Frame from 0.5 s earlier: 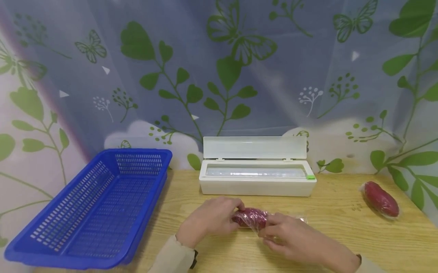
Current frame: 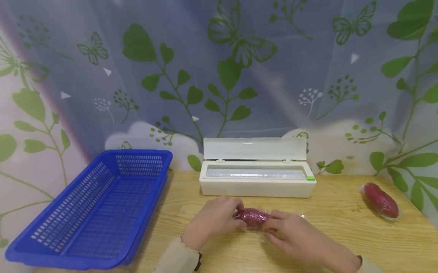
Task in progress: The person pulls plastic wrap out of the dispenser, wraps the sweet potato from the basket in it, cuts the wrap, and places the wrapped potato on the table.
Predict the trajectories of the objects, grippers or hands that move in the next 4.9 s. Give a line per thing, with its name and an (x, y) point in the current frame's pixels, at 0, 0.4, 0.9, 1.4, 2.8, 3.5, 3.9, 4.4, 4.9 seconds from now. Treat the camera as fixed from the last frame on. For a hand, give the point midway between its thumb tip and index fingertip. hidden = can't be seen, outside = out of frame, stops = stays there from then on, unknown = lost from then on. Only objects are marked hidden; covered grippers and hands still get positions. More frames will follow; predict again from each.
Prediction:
purple sweet potato in plastic wrap: (253, 218) (254, 210) (251, 215) (253, 215) (253, 213) (257, 205) stops
left hand: (243, 214) (242, 209) (238, 201) (242, 204) (239, 206) (240, 192) (243, 191) stops
right hand: (261, 229) (261, 209) (260, 209) (260, 213) (259, 213) (262, 200) (262, 198) (262, 203) (264, 204)

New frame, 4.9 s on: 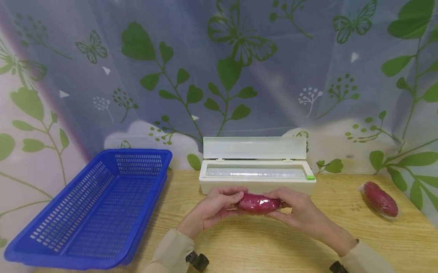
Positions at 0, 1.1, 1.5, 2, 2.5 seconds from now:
purple sweet potato in plastic wrap: (259, 203) (264, 205) (291, 206) (349, 194) (345, 188)
left hand: (244, 190) (250, 188) (237, 181) (226, 185) (227, 186)
right hand: (263, 204) (262, 204) (290, 206) (341, 195) (337, 189)

